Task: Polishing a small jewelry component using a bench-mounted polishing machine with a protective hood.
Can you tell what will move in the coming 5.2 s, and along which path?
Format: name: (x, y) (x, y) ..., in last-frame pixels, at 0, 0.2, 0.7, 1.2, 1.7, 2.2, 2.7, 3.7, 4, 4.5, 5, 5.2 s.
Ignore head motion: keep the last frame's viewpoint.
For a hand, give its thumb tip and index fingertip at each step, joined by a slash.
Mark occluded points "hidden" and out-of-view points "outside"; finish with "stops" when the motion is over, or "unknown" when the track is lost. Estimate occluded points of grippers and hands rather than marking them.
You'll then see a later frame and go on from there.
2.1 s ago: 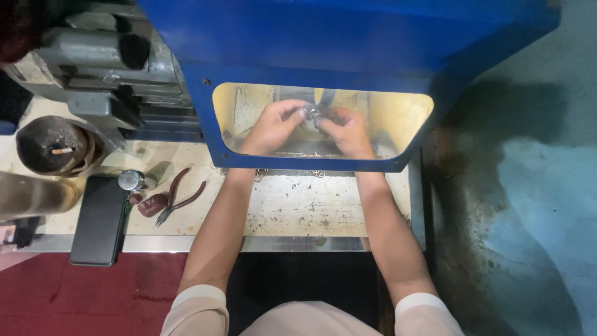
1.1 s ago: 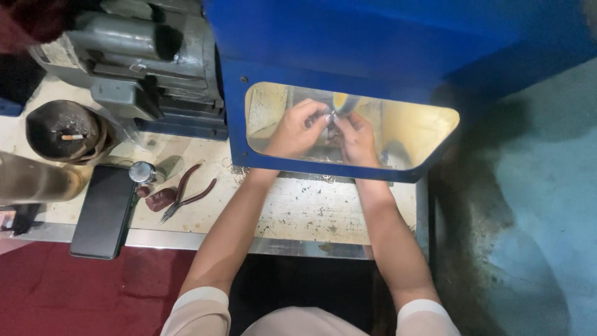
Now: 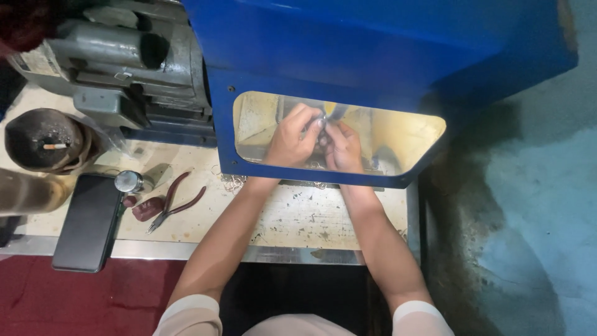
left hand: (322, 121)/(325, 116) (322, 125)/(324, 119) (324, 135)/(325, 133) (322, 119)/(326, 119) (321, 126)/(326, 128) (322, 117)/(326, 115) (327, 121)/(330, 115) (324, 119)/(325, 114) (329, 121)/(329, 115) (329, 119)/(328, 114) (325, 122)/(325, 116) (323, 117)/(324, 112)

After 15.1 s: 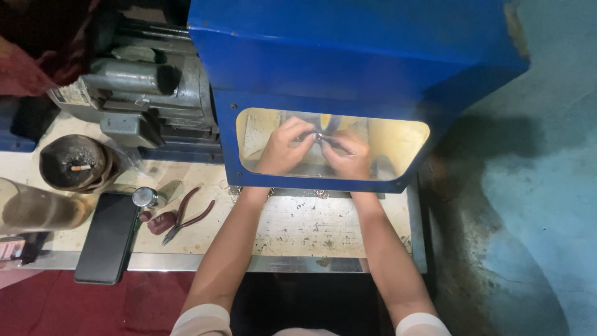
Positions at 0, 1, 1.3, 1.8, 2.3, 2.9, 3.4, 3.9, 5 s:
left hand: (315, 136)/(318, 128) (325, 137)/(330, 133) (318, 132)/(320, 128) (320, 142)/(321, 134) (322, 140)/(322, 131) (319, 131)/(319, 126) (321, 132)/(323, 126) (319, 132)/(322, 128) (318, 144)/(318, 136)

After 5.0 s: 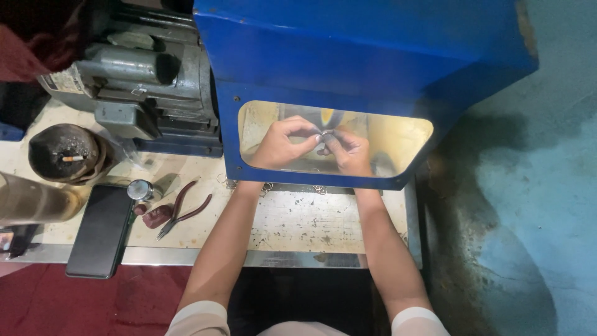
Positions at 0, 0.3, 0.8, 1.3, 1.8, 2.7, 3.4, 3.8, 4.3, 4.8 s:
small silver ring: (322, 134) (321, 132) (321, 125) (321, 126) (322, 132) (316, 130) (317, 128) (320, 131) (320, 127) (317, 123)
left hand: (320, 139)/(320, 131) (320, 137)/(320, 129) (321, 127)/(320, 121) (321, 125)/(322, 122) (321, 134)/(327, 135) (319, 131)/(315, 122) (320, 128)/(314, 120) (320, 135)/(321, 127) (320, 128)/(321, 123) (314, 124)/(317, 120)

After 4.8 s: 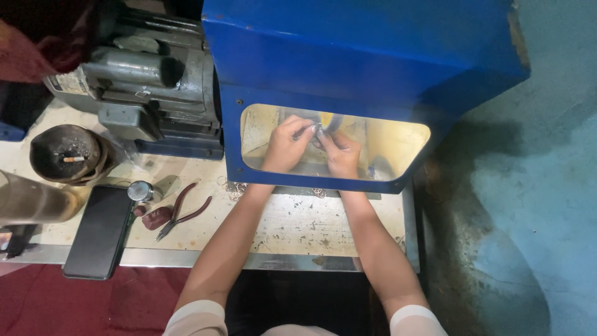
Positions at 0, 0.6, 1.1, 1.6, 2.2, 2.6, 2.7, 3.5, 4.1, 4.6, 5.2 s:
small silver ring: (317, 127) (323, 133) (318, 130) (322, 135) (284, 115) (274, 113) (275, 111) (317, 133) (321, 131) (288, 113) (291, 113)
left hand: (314, 128)/(317, 124) (322, 134)/(323, 127) (318, 130)/(319, 125) (324, 135)/(323, 129) (287, 116)/(286, 115) (272, 112)/(274, 114) (272, 112)/(276, 115) (320, 134)/(317, 125) (323, 129)/(323, 124) (283, 117)/(283, 117) (290, 114)/(288, 112)
right hand: (318, 131)/(316, 130) (323, 139)/(323, 137) (321, 133)/(323, 137) (323, 137)/(324, 140) (300, 153)/(301, 153) (297, 178)/(298, 179) (301, 181)/(303, 180) (316, 139)/(320, 136) (322, 134)/(323, 138) (317, 127)/(328, 118) (321, 136)/(329, 121)

